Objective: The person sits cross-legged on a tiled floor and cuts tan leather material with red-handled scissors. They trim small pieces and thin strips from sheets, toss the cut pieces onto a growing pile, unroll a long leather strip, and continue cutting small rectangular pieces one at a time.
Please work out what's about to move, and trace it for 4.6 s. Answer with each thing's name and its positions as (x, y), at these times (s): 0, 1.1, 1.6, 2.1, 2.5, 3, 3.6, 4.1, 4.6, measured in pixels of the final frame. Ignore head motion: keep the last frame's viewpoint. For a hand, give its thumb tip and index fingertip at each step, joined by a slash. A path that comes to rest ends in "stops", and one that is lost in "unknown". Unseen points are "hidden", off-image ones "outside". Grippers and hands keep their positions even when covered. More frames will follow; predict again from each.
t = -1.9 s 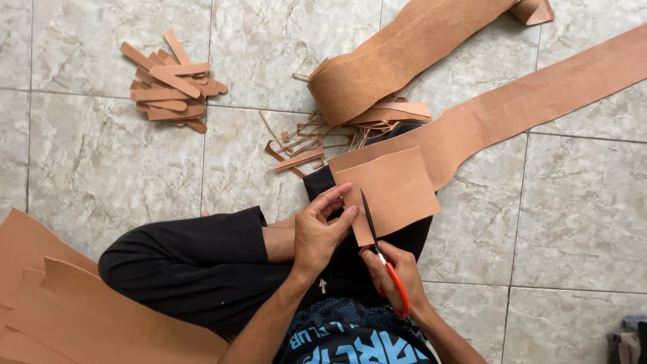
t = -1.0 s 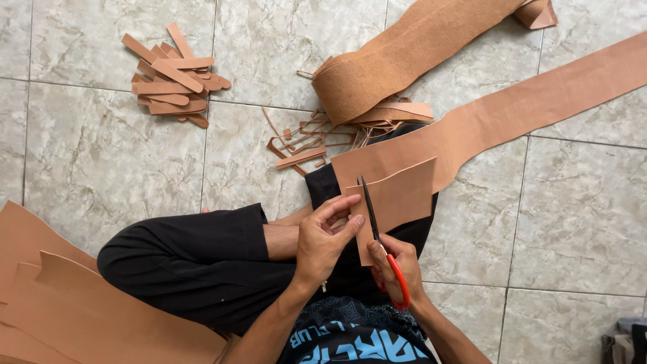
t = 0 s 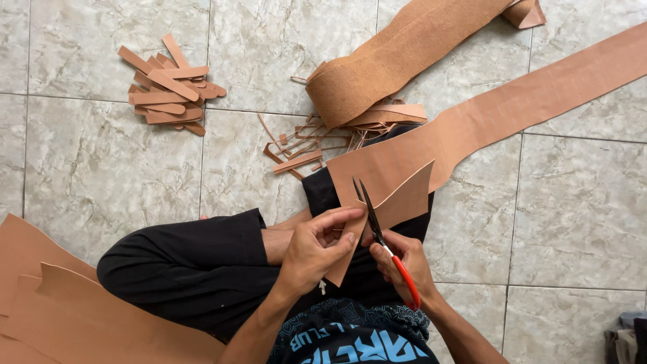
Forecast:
red-handled scissors: (387, 250) (376, 237) (379, 240) (377, 244) (376, 245) (378, 247) (377, 243) (375, 235) (408, 252)
square tan leather piece: (398, 203) (402, 195) (395, 193) (393, 195) (391, 195) (388, 195) (388, 195) (381, 198) (381, 200)
small rounded leather strip: (346, 248) (318, 215) (316, 195) (325, 172) (326, 175) (337, 182) (348, 206) (318, 200) hidden
left hand: (354, 237)/(360, 211) (349, 207)/(344, 192) (347, 204)/(331, 181) (341, 203)/(326, 185) (340, 205)/(331, 177) (347, 213)/(339, 182) (348, 207)/(339, 180) (317, 194)/(306, 167) (353, 224)/(350, 210)
right hand: (371, 245)/(364, 249) (360, 230)/(351, 223) (363, 235)/(354, 235) (360, 243)/(357, 246) (358, 244)/(356, 249) (360, 242)/(362, 253) (359, 237)/(355, 247) (362, 232)/(358, 244) (395, 249)/(390, 260)

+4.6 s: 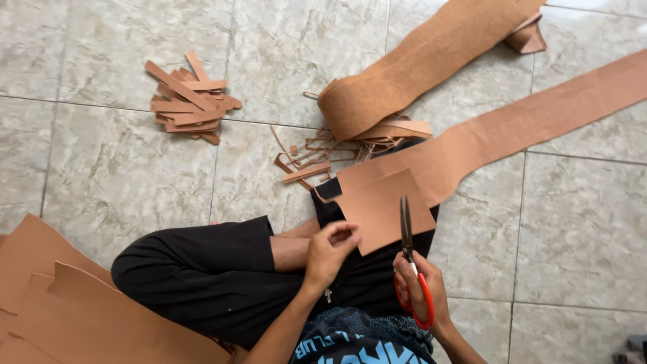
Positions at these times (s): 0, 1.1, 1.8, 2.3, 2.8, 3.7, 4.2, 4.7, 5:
red-handled scissors: (411, 263) (386, 274) (385, 270) (393, 261) (401, 219) (365, 250) (371, 252) (377, 250) (377, 254)
square tan leather piece: (386, 211) (389, 192) (383, 207) (393, 213) (385, 211) stops
small rounded leather strip: hidden hidden hidden (369, 240) (345, 209) (319, 178) (325, 181) (346, 204) (348, 207)
left hand: (359, 234)/(356, 221) (354, 223)/(345, 200) (359, 228)/(352, 200) (370, 243)/(367, 212) (358, 223)/(347, 225) (327, 204)/(318, 180) (334, 206)/(324, 179) (348, 214)/(341, 189) (345, 208)/(337, 183)
right hand: (399, 259)/(394, 271) (370, 268)/(372, 282) (371, 264)/(371, 281) (384, 255)/(380, 272) (373, 214)/(384, 205) (351, 252)/(345, 247) (355, 252)/(358, 260) (358, 246)/(352, 246) (359, 251)/(361, 263)

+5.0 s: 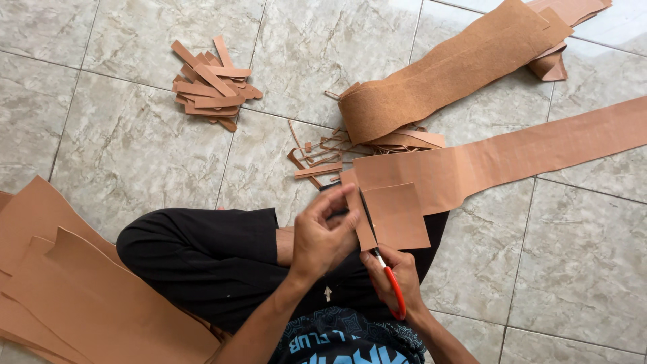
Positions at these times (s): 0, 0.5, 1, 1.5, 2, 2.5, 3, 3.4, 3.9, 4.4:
red-handled scissors: (380, 259) (383, 256) (384, 254) (387, 256) (390, 268) (371, 245) (371, 252) (373, 254) (373, 259) (380, 254)
small rounded leather strip: (359, 209) (370, 234) (371, 251) (358, 257) (342, 238) (321, 220) (316, 213) (319, 197) (330, 187) (313, 178)
left hand: (356, 209)/(351, 184) (364, 221)/(361, 198) (369, 237)/(368, 213) (363, 244)/(369, 219) (341, 240)/(358, 226) (351, 211)/(346, 204) (346, 220)/(330, 194) (345, 216)/(329, 195) (341, 214)/(334, 192) (325, 201)/(317, 181)
right hand: (363, 254)/(363, 267) (368, 255)/(361, 254) (374, 251)/(364, 241) (371, 254)/(366, 248) (375, 268)/(370, 264) (357, 243)/(351, 238) (357, 248)/(348, 247) (358, 252)/(352, 254) (356, 254)/(354, 256) (367, 249)/(362, 258)

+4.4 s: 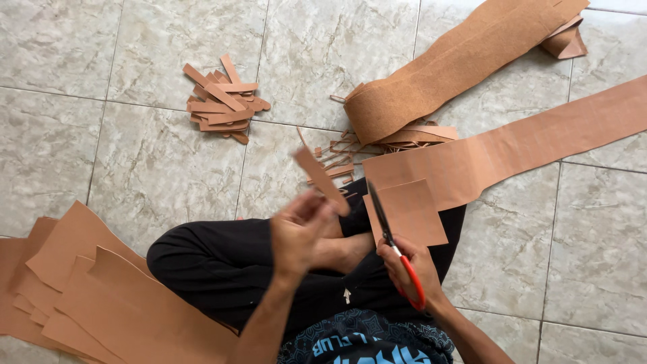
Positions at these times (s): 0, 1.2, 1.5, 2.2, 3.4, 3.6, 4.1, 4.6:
red-handled scissors: (395, 250) (392, 259) (393, 260) (400, 261) (405, 255) (407, 255) (411, 261) (416, 270)
square tan leather piece: (406, 215) (386, 173) (387, 176) (400, 197) (416, 212) (421, 216) (426, 223) (429, 229)
small rounded leather strip: hidden hidden hidden hidden (387, 248) (388, 254) (374, 259) (357, 251)
left hand: (334, 202)/(326, 182) (361, 206)/(352, 180) (363, 208)/(353, 182) (373, 217)/(365, 190) (389, 241)/(387, 214) (390, 246)/(389, 219) (381, 251)/(388, 223) (358, 251)/(377, 230)
right hand: (382, 246)/(378, 255) (376, 259)/(374, 253) (378, 257)/(375, 260) (384, 256)/(386, 270) (393, 251)/(389, 249) (391, 253)/(390, 253) (395, 263)/(392, 259) (399, 272)/(397, 271)

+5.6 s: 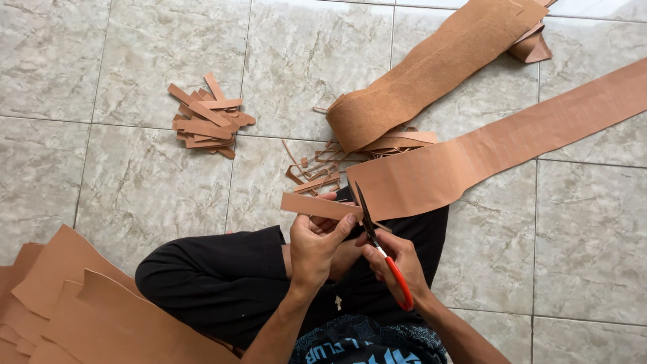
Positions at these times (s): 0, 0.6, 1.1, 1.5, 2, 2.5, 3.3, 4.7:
red-handled scissors: (380, 249) (384, 256) (385, 255) (385, 259) (390, 257) (403, 246) (418, 261) (373, 261)
square tan leather piece: (379, 224) (374, 195) (379, 202) (378, 203) (391, 231) (391, 231) (362, 181) (346, 184)
small rounded leather strip: (320, 207) (331, 187) (346, 191) (349, 198) (366, 217) (357, 216) (232, 113) (232, 113)
left hand: (349, 217)/(335, 194) (351, 216)/(337, 196) (358, 226)/(349, 197) (352, 208)/(341, 181) (363, 220)/(355, 193) (353, 210)/(343, 189) (343, 191)/(331, 180) (327, 205)/(315, 179)
right hand: (363, 246)/(359, 247) (367, 254)/(365, 256) (368, 253)/(364, 251) (368, 258)/(369, 264) (372, 253)/(371, 263) (393, 242)/(385, 247) (405, 255)/(401, 262) (355, 259)/(364, 273)

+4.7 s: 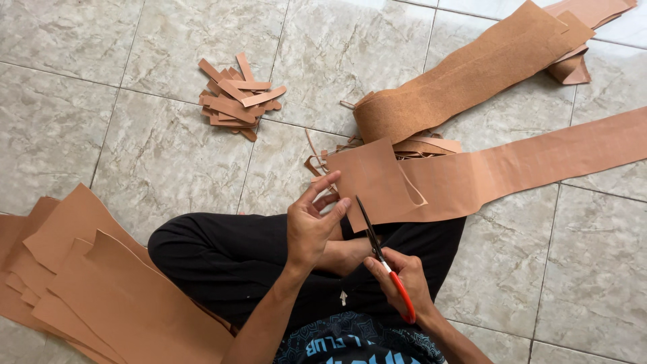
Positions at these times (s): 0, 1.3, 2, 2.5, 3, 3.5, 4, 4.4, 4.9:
red-handled scissors: (384, 263) (396, 261) (382, 254) (379, 257) (384, 261) (389, 257) (392, 256) (394, 257) (399, 256)
square tan leather piece: (371, 183) (389, 212) (381, 204) stops
small rounded leather strip: hidden (378, 236) (335, 177) (345, 183) (350, 187) (364, 209) (377, 231) (380, 239) (382, 251)
left hand: (348, 202)/(339, 174) (377, 228)/(373, 203) (342, 197)/(335, 180) (351, 207)/(341, 184) (355, 209)/(347, 185) (366, 218)/(360, 195) (371, 220)/(366, 198) (376, 228)/(373, 206) (383, 243)/(382, 218)
right hand: (367, 259)/(373, 274) (385, 255)/(378, 266) (373, 251)/(366, 253) (364, 255)/(359, 247) (368, 256)/(370, 269) (372, 253)/(367, 256) (379, 254)/(371, 252) (383, 252)/(377, 260) (385, 253)/(379, 253)

